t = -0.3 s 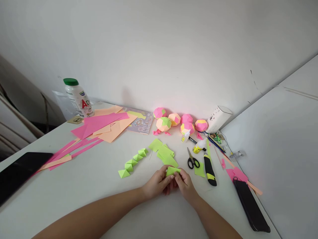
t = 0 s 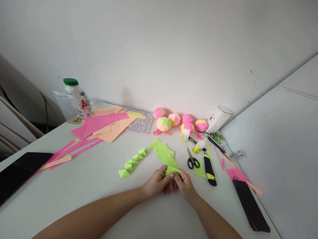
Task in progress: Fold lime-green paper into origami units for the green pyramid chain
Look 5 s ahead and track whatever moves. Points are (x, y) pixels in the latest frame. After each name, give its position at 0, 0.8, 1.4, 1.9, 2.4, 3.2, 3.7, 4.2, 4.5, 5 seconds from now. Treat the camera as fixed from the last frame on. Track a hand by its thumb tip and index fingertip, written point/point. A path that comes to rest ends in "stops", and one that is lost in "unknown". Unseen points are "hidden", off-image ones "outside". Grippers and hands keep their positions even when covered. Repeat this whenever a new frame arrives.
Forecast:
left hand: (174, 173)/(171, 176) (174, 171)/(170, 176) (174, 174)/(174, 170) (173, 173)/(174, 170) (174, 173)/(173, 169) (172, 170)/(172, 175) (172, 169)/(171, 176) (172, 170)/(172, 176) (175, 172)/(171, 177) (178, 178)/(175, 184)

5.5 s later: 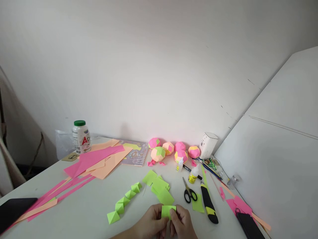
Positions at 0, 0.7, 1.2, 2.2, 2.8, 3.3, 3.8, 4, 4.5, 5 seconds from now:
small lime-green origami paper: (168, 211) (168, 211) (166, 207) (170, 206) (171, 202) (167, 205) (167, 205) (167, 205) (167, 203) (167, 207)
left hand: (174, 216)/(173, 222) (171, 222)/(171, 221) (168, 213)/(170, 214) (166, 213)/(164, 214) (168, 206)/(163, 207) (163, 194)/(164, 206) (164, 199)/(164, 206) (163, 198)/(164, 205) (166, 207)/(166, 206) (166, 200)/(169, 204)
right hand: (169, 209)/(171, 220) (166, 220)/(166, 219) (171, 214)/(173, 217) (170, 210)/(172, 215) (171, 207)/(174, 213) (168, 210)/(171, 216) (168, 209)/(169, 215) (168, 208)/(169, 214) (168, 208)/(169, 208) (170, 211)/(175, 208)

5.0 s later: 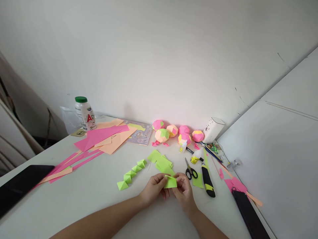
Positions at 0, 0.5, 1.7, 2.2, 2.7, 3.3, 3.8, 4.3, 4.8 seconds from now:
left hand: (170, 176)/(172, 180) (169, 175)/(169, 182) (168, 174)/(169, 183) (172, 181)/(171, 183) (172, 182)/(170, 185) (172, 181)/(169, 185) (172, 182)/(169, 185) (172, 182)/(171, 186) (171, 183)/(169, 188)
right hand: (173, 185)/(178, 184) (169, 190)/(168, 182) (171, 186)/(168, 187) (174, 183)/(172, 184) (174, 182)/(173, 183) (175, 182)/(173, 184) (175, 182)/(175, 182) (172, 183)/(171, 187) (170, 186)/(172, 188)

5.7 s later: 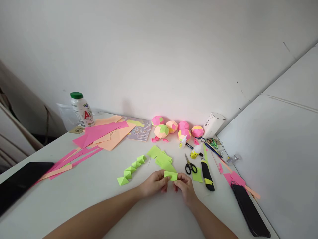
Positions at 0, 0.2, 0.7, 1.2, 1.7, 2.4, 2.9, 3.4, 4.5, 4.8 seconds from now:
small lime-green origami paper: (171, 176) (169, 172) (171, 176) (173, 175) (171, 174) (173, 175) (171, 179) (170, 183) (169, 180) (169, 180)
left hand: (171, 176)/(169, 182) (169, 173)/(168, 179) (172, 178)/(169, 182) (170, 175)/(165, 173) (170, 175)/(162, 172) (171, 179)/(173, 177) (169, 174)/(169, 180) (171, 179)/(167, 178) (170, 179)/(173, 173) (171, 179)/(172, 175)
right hand: (175, 182)/(177, 184) (177, 179)/(179, 182) (171, 179)/(171, 181) (173, 177)/(174, 181) (176, 180)/(177, 180) (173, 177)/(174, 178) (173, 176)/(176, 180) (172, 177)/(174, 183) stops

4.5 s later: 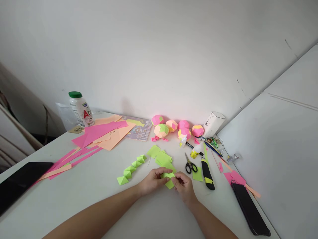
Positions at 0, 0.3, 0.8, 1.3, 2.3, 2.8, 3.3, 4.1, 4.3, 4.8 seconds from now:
left hand: (170, 178)/(173, 173) (171, 178)/(173, 175) (171, 178)/(172, 178) (171, 178)/(172, 180) (172, 179)/(173, 175) (171, 177)/(169, 174) (170, 176)/(168, 176) (169, 172)/(165, 176) (167, 170)/(163, 175) (167, 170)/(165, 172)
right hand: (173, 178)/(174, 182) (173, 177)/(174, 180) (173, 177)/(173, 177) (173, 177)/(173, 180) (172, 178)/(171, 175) (172, 178)/(169, 175) (171, 179)/(168, 179) (172, 178)/(168, 179) stops

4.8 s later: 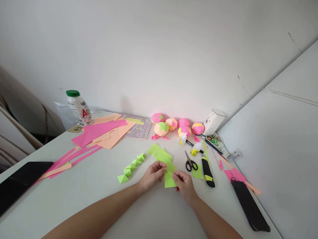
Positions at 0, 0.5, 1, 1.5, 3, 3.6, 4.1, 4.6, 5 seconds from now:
left hand: (168, 168)/(165, 170) (171, 176)/(168, 177) (170, 178)/(168, 178) (169, 173)/(166, 174) (167, 172)/(164, 174) (170, 172)/(169, 171) (169, 170)/(168, 168) stops
right hand: (173, 174)/(171, 177) (171, 177)/(170, 180) (173, 180)/(172, 183) (176, 176)/(177, 179) (175, 177)/(178, 181) (174, 174)/(175, 179) (174, 174)/(174, 177) (174, 174)/(173, 176) (174, 174)/(173, 174)

